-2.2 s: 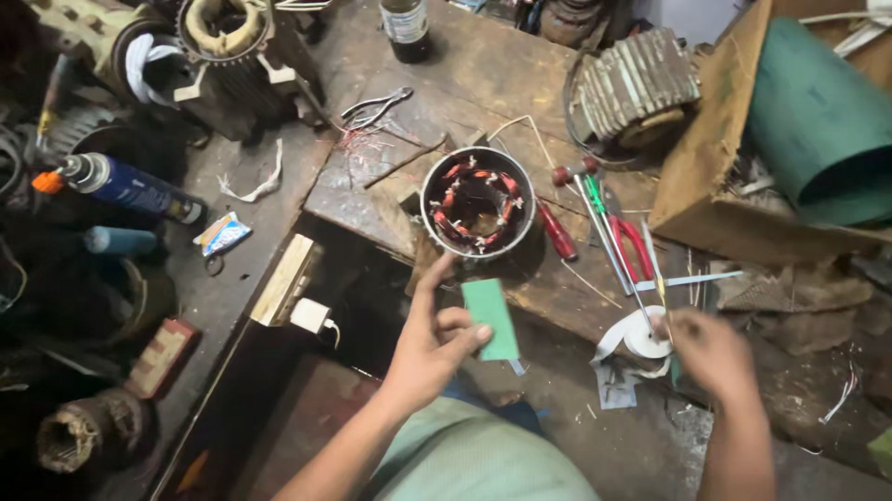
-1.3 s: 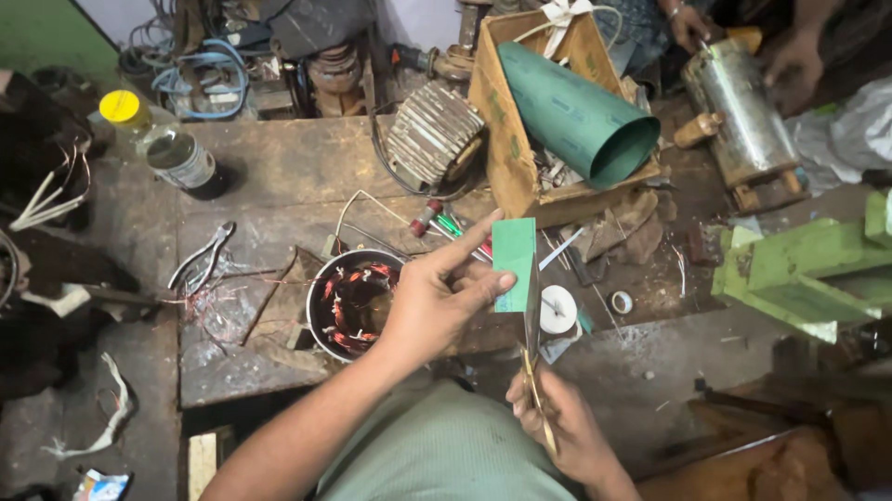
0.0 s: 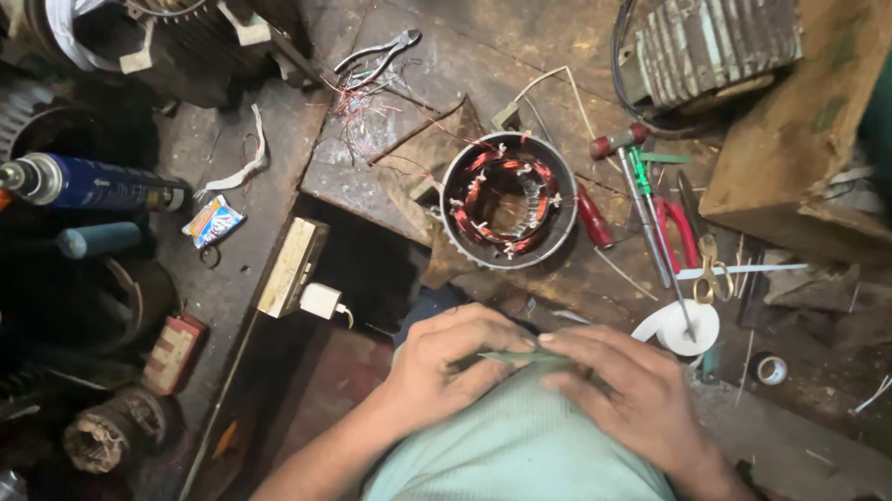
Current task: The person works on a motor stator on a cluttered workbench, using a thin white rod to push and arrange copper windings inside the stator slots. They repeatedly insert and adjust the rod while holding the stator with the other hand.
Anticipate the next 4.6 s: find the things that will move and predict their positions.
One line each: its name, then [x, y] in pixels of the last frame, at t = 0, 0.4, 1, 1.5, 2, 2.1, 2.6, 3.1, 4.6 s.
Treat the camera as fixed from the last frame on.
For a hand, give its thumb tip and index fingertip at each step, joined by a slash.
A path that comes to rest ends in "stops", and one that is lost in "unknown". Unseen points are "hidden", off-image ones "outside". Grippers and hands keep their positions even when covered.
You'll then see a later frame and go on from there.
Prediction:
motor stator with copper windings: [509, 200] [509, 200] [522, 199] [514, 207] [510, 206] [510, 205] [509, 204] [508, 206] [483, 212]
small green insulation paper piece: [527, 358] [594, 278] [482, 220] [459, 232] [478, 189] [479, 184] [481, 187] hidden hidden
left hand: [511, 366]/[520, 344] [390, 208]/[395, 202] [474, 185]/[472, 160] [477, 210]/[469, 194] [469, 192]/[470, 175] [471, 187]/[473, 168] [469, 189]/[478, 168] [472, 182]/[480, 165] [455, 204]/[452, 189]
right hand: [556, 382]/[557, 341] [623, 311]/[635, 298] [501, 239]/[507, 228] [465, 259]/[474, 232] [471, 251]/[472, 221] [471, 249]/[471, 224] [473, 248]/[475, 219] [476, 245]/[476, 222] [581, 255]/[585, 247]

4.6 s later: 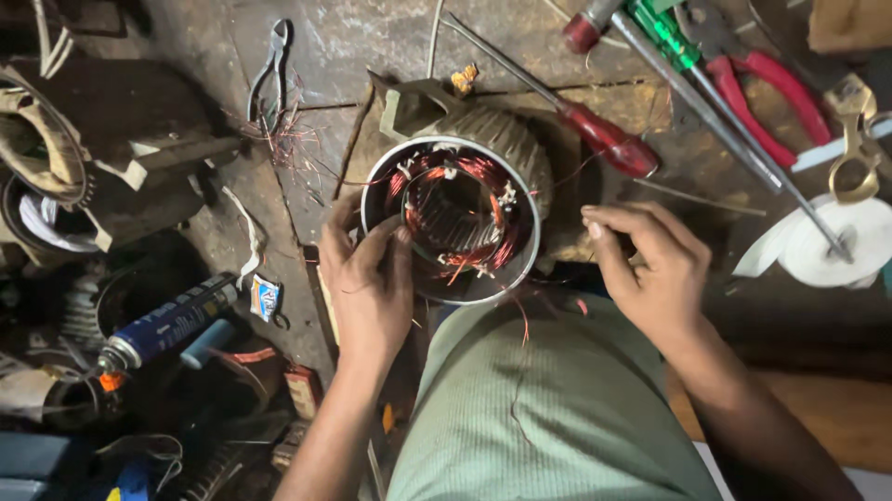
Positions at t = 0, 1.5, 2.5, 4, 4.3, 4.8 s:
motor stator with copper windings: [452, 216] [460, 218] [471, 216] [450, 199] [446, 203] [442, 218]
left hand: [406, 235]/[397, 217] [411, 218]/[393, 211] [430, 209]/[399, 198] [398, 211]/[381, 202] [411, 221]/[390, 190] [449, 275]/[389, 230]
right hand: [596, 220]/[596, 211] [410, 186]/[361, 179] [399, 185]/[363, 177] [645, 166]/[657, 128] [699, 164]/[712, 125] [685, 227]/[691, 188]

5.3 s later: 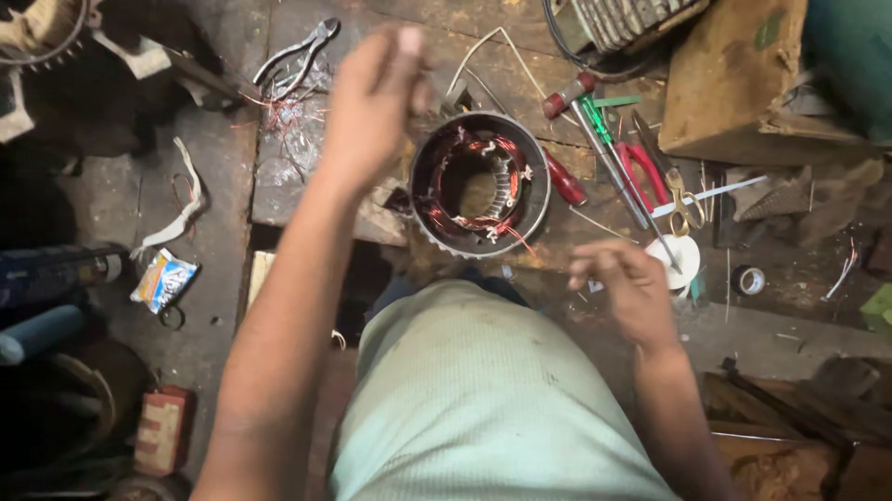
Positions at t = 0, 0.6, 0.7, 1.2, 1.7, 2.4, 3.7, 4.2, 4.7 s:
left hand: [418, 45]/[426, 67] [404, 201]/[408, 181] [400, 199]/[407, 180] [409, 211]/[400, 177] [524, 247]/[490, 174] [286, 117]/[272, 136] [426, 154]/[409, 151] [511, 229]/[528, 213] [523, 194]/[518, 180]
right hand: [597, 257]/[579, 251] [561, 254]/[549, 215] [559, 251]/[548, 216] [532, 276]/[549, 234] [527, 281]/[556, 212] [597, 279]/[584, 279] [751, 218]/[714, 236] [753, 241]/[817, 196] [553, 283]/[562, 263]

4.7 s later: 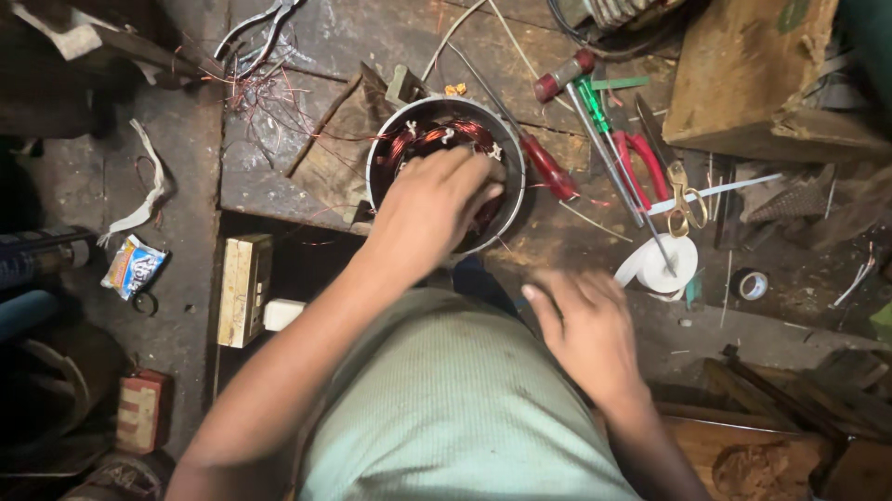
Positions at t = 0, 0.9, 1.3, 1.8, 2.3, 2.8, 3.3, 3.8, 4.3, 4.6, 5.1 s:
left hand: [498, 192]/[494, 176] [416, 251]/[389, 268] [476, 231]/[472, 207] [477, 208]/[491, 183] [459, 211]/[470, 188] [494, 177]/[480, 165] [488, 303]/[488, 307] [445, 303]/[465, 272] [492, 318]/[508, 312] [484, 252]/[520, 230] [423, 239]/[441, 215]
right hand: [526, 291]/[539, 268] [569, 245]/[575, 233] [573, 263]/[569, 242] [580, 231]/[586, 219] [577, 254]/[578, 240] [639, 87]/[634, 68] [501, 294]/[491, 250] [496, 350]/[494, 339] [589, 456]/[594, 445] [485, 450]/[480, 409] [523, 253]/[528, 249]

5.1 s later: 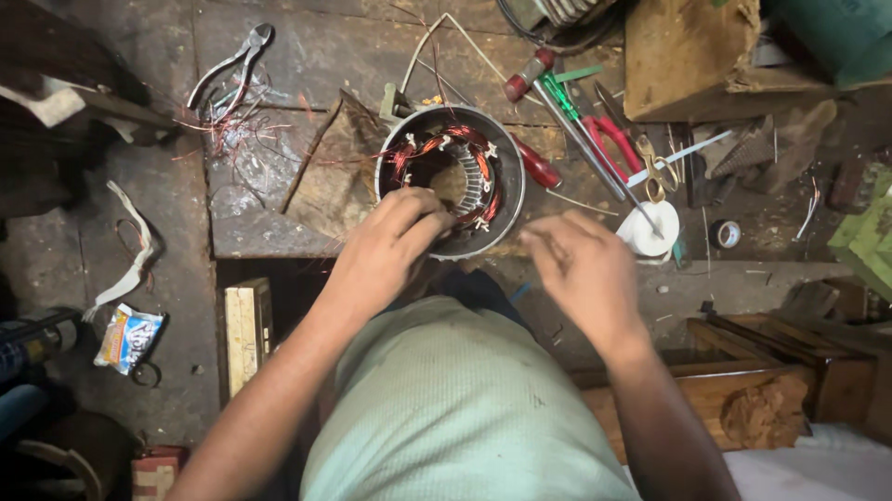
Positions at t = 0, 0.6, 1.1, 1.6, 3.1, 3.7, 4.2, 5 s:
motor stator with copper windings: [450, 182] [444, 180] [438, 177] [423, 173] [441, 178] stops
left hand: [432, 245]/[448, 219] [479, 247]/[483, 219] [480, 200]/[480, 184] [474, 168]/[465, 150] [468, 236]/[486, 214] [476, 232]/[489, 210] [484, 224]/[481, 197] [477, 232]/[482, 211]
right hand: [529, 240]/[532, 236] [534, 246]/[530, 232] [563, 145]/[564, 132] [547, 168]/[548, 155] [534, 267]/[523, 252] [542, 225]/[541, 214] [530, 234]/[528, 226] [535, 234]/[534, 229]

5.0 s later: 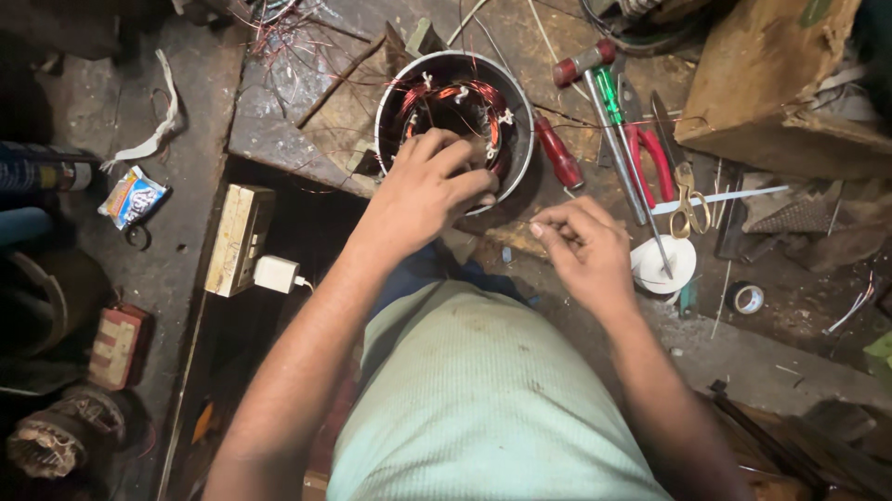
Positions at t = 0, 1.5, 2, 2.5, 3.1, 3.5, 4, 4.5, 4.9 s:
motor stator with copper windings: [454, 132] [455, 131] [455, 134] [464, 136] [467, 134] [479, 139] [475, 135] [505, 143] [515, 146]
left hand: [477, 202]/[487, 182] [468, 168]/[495, 142] [485, 174]/[495, 168] [486, 185]/[523, 160] [527, 225]/[561, 197] [545, 200]/[556, 192] [536, 212]/[575, 184] [566, 191]/[598, 177] [557, 154]/[587, 146]
right hand: [539, 227]/[540, 222] [609, 130]/[606, 110] [533, 238]/[530, 227] [530, 238]/[536, 239] [557, 238]/[550, 244] [558, 272]/[542, 282] [665, 313]/[675, 292] [600, 259]/[595, 264] [596, 300]/[594, 309]

